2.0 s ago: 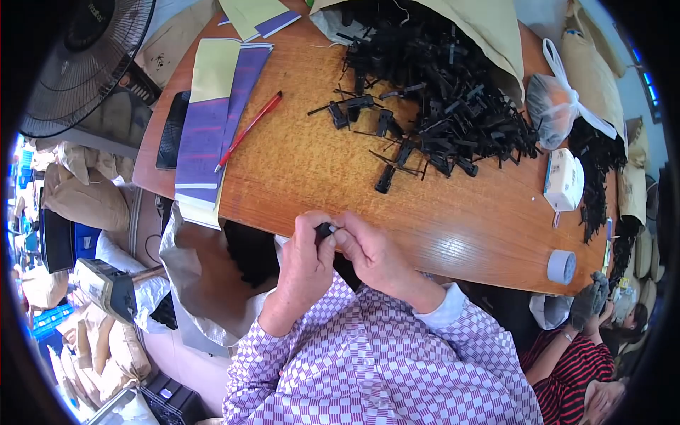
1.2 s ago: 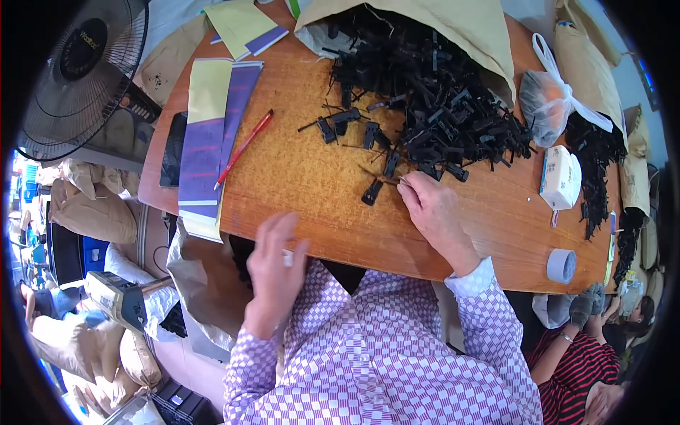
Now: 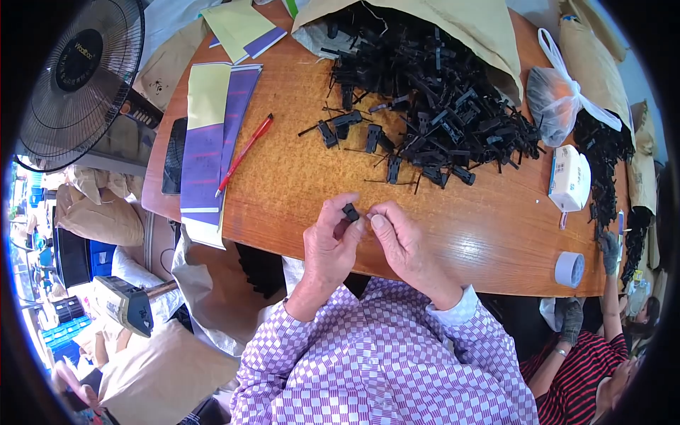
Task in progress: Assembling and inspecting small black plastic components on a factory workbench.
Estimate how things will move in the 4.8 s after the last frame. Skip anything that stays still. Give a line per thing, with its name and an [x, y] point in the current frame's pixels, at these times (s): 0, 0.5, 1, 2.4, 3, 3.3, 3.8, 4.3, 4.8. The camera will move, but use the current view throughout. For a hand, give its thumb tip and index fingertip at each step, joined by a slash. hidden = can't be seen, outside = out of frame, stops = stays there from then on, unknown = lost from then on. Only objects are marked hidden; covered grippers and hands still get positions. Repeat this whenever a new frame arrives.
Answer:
small metal trimming blade: [368, 216] [279, 210] [215, 205] [357, 224] [321, 231] hidden hidden hidden [334, 224]
black plastic clip: [350, 212] [354, 218] [347, 203] [352, 223] [315, 232] [247, 267] hidden hidden hidden
black plastic clip: [347, 119] [347, 119] [347, 119] [347, 119] [347, 119] [343, 120] [320, 190] [338, 240] [313, 220]
left hand: [363, 224]/[353, 198] [360, 222]/[353, 208] [353, 207]/[353, 196] [353, 235]/[354, 209] [317, 241]/[316, 220] [249, 272]/[248, 255] [287, 234]/[293, 208] [333, 235]/[347, 217] [333, 232]/[329, 206]
right hand: [376, 218]/[372, 219] [368, 222]/[364, 216] [393, 207]/[383, 203] [360, 229]/[349, 216] [328, 229]/[321, 209] [359, 145]/[354, 130] [358, 180]/[345, 166] [364, 239]/[346, 219] [338, 227]/[331, 210]

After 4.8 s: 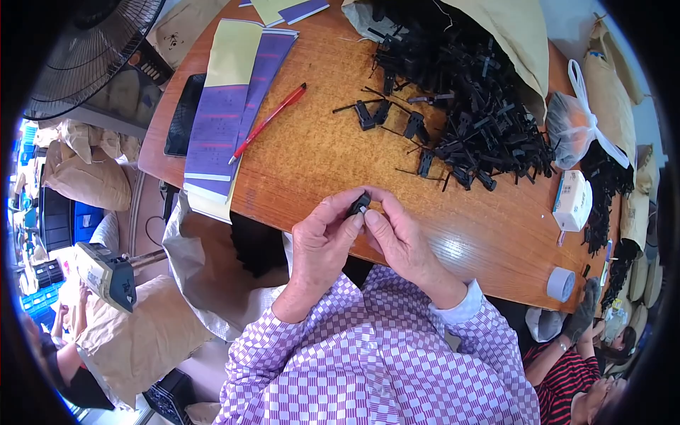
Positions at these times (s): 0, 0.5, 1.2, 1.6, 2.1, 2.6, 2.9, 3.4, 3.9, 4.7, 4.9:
small metal trimming blade: [363, 210] [361, 212] [414, 216] [419, 212] [383, 209] [379, 214] [368, 231] [372, 222] [382, 219] [397, 214] [386, 217]
black plastic clip: [359, 204] [369, 207] [404, 224] [404, 235] [380, 244] [370, 235] [368, 233] [388, 230] [399, 257] [344, 233] [346, 239]
black plastic clip: [425, 163] [425, 163] [425, 163] [425, 163] [425, 163] [425, 163] [425, 163] [425, 163] [423, 161] [375, 205] [376, 212]
left hand: [361, 219]/[360, 191] [356, 219]/[360, 194] [363, 214]/[365, 189] [367, 226]/[372, 199] [367, 234]/[370, 206] [368, 241]/[364, 208] [364, 238]/[358, 214] [367, 230]/[362, 216] [374, 213]/[383, 212] [370, 214]/[371, 196] [377, 225]/[374, 197]
right hand: [369, 215]/[360, 195] [367, 214]/[358, 196] [400, 232]/[391, 226] [403, 230]/[394, 214] [374, 220]/[370, 223] [373, 222]/[374, 220] [374, 235]/[369, 234] [377, 231]/[375, 229] [429, 187]/[431, 177] [403, 225]/[398, 208] [397, 217]/[384, 196]

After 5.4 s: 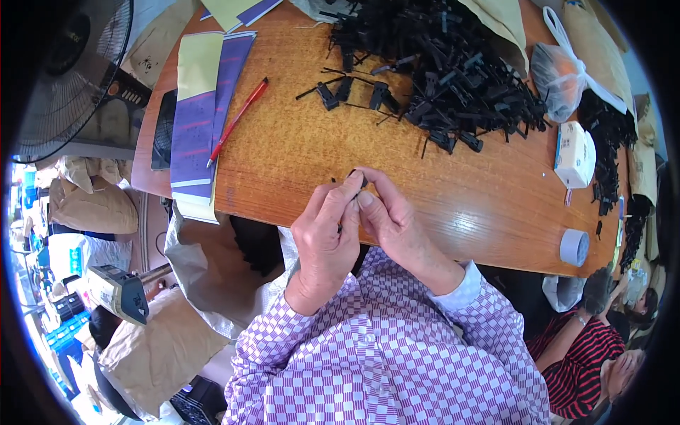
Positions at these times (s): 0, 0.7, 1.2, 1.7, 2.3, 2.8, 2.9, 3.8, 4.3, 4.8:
small metal trimming blade: [358, 195] [388, 191] [365, 195] [341, 206] hidden hidden hidden [355, 204] [351, 210] [345, 204]
black plastic clip: [323, 226] [329, 238] [321, 237] [322, 224] hidden hidden hidden hidden hidden hidden
black plastic clip: [358, 181] [345, 191] [342, 213] [329, 205] [242, 245] hidden hidden hidden hidden hidden
black plastic clip: [327, 96] [327, 96] [327, 96] [327, 96] [327, 96] [326, 150] [333, 184] [349, 199] [340, 203] [340, 193]
left hand: [352, 201]/[356, 175] [335, 195]/[336, 168] [350, 225]/[345, 186] [344, 218]/[334, 198] [253, 246]/[244, 231] [281, 187]/[297, 175] [300, 179]/[324, 176] [355, 216]/[347, 186] [348, 221]/[341, 191] [340, 211]/[342, 186]
right hand: [361, 194]/[352, 173] [372, 206]/[366, 201] [349, 217]/[351, 210] [348, 211]/[344, 210] [318, 147]/[337, 136] [343, 153]/[345, 137] [355, 182]/[349, 164] [365, 203]/[349, 186] [356, 211]/[339, 200] [350, 201]/[338, 186]

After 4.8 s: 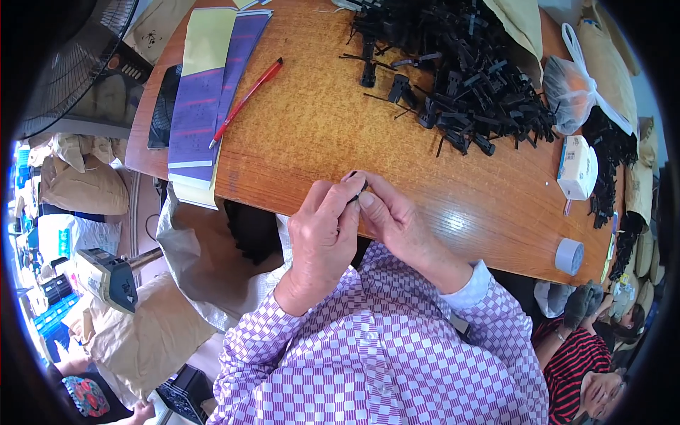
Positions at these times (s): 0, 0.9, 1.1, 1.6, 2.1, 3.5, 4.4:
small metal trimming blade: [358, 197] [410, 179] [402, 188] [362, 197] hidden [404, 185] [381, 188]
black plastic clip: [356, 185] [390, 200] [384, 204] [355, 193] [313, 180] hidden hidden
black plastic clip: [368, 73] [368, 73] [368, 73] [368, 73] [368, 73] [371, 191] [341, 184]
left hand: [353, 204]/[357, 178] [375, 200]/[374, 169] [377, 219]/[381, 183] [361, 209]/[354, 182] [327, 179]/[323, 177] [390, 212]/[388, 176] [351, 192]/[349, 168]
right hand: [364, 194]/[351, 178] [398, 191]/[392, 188] [386, 206]/[385, 203] [370, 202]/[367, 202] [361, 140]/[356, 122] [407, 194]/[391, 189] [386, 193]/[376, 192]

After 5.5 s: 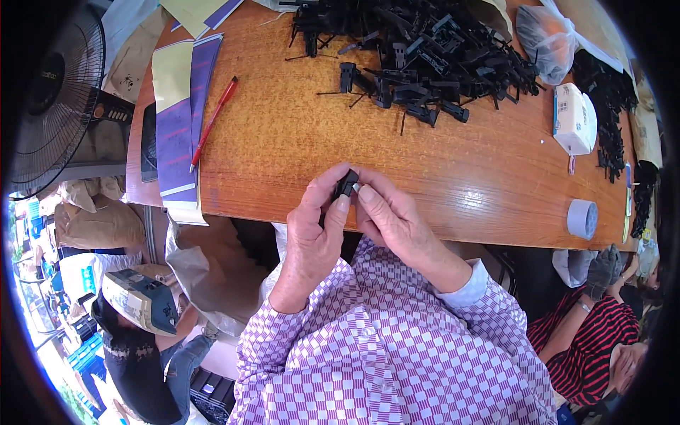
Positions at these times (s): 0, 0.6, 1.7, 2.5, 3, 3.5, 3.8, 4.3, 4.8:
small metal trimming blade: [356, 188] [319, 194] [331, 97] [367, 212] [358, 242] [348, 268] [380, 290] [381, 285] [365, 278]
black plastic clip: [345, 185] [322, 192] hidden hidden hidden hidden hidden hidden hidden
black plastic clip: [346, 76] [346, 76] [340, 126] [360, 195] [356, 215] [336, 219] [331, 248] [360, 256] [353, 246]
left hand: [344, 199]/[342, 169] [314, 203]/[311, 178] [324, 165]/[306, 120] [367, 225]/[358, 188] [356, 247]/[356, 226] [333, 265]/[322, 245] [319, 303]/[317, 258] [368, 303]/[366, 270] [360, 293]/[356, 268]
right hand: [366, 188]/[345, 178] [323, 195]/[312, 172] [330, 106]/[331, 105] [376, 217]/[359, 193] [361, 252]/[352, 223] [353, 270]/[343, 245] [362, 303]/[355, 287] [364, 302]/[363, 293] [366, 291]/[362, 288]

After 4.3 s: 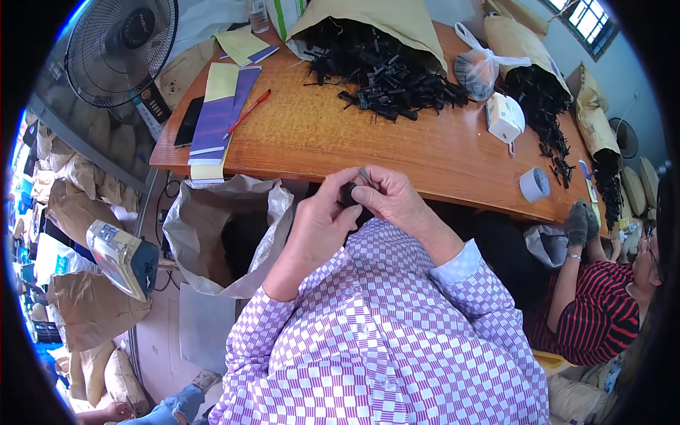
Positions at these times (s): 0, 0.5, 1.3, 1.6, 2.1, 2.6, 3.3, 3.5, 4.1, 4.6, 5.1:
small metal trimming blade: [367, 176] [354, 186] [314, 186] [415, 119] [429, 126] [407, 143] [347, 191] [342, 194] [339, 198] [328, 200] [340, 185]
black plastic clip: [348, 194] [342, 193] [307, 188] [243, 199] [262, 202] hidden hidden hidden hidden hidden hidden
black plastic clip: [408, 114] [408, 114] [408, 114] [408, 114] [418, 124] [350, 178] [336, 189] [331, 193] [331, 197] [319, 203] [305, 201]
left hand: [358, 206]/[355, 170] [350, 208]/[347, 179] [307, 193]/[304, 179] [249, 202]/[242, 190] [272, 196]/[266, 181] [327, 172]/[349, 171] [337, 200]/[332, 184] [336, 204]/[331, 181] [333, 208]/[333, 184] [322, 207]/[321, 186] [299, 203]/[302, 177]
right hand: [355, 192]/[353, 194] [355, 196]/[351, 203] [318, 188]/[314, 190] [407, 126]/[412, 118] [424, 131]/[426, 124] [372, 176]/[365, 162] [351, 191]/[340, 176] [349, 193]/[334, 184] [342, 198]/[331, 188] [333, 202]/[323, 193] [331, 200]/[323, 195]

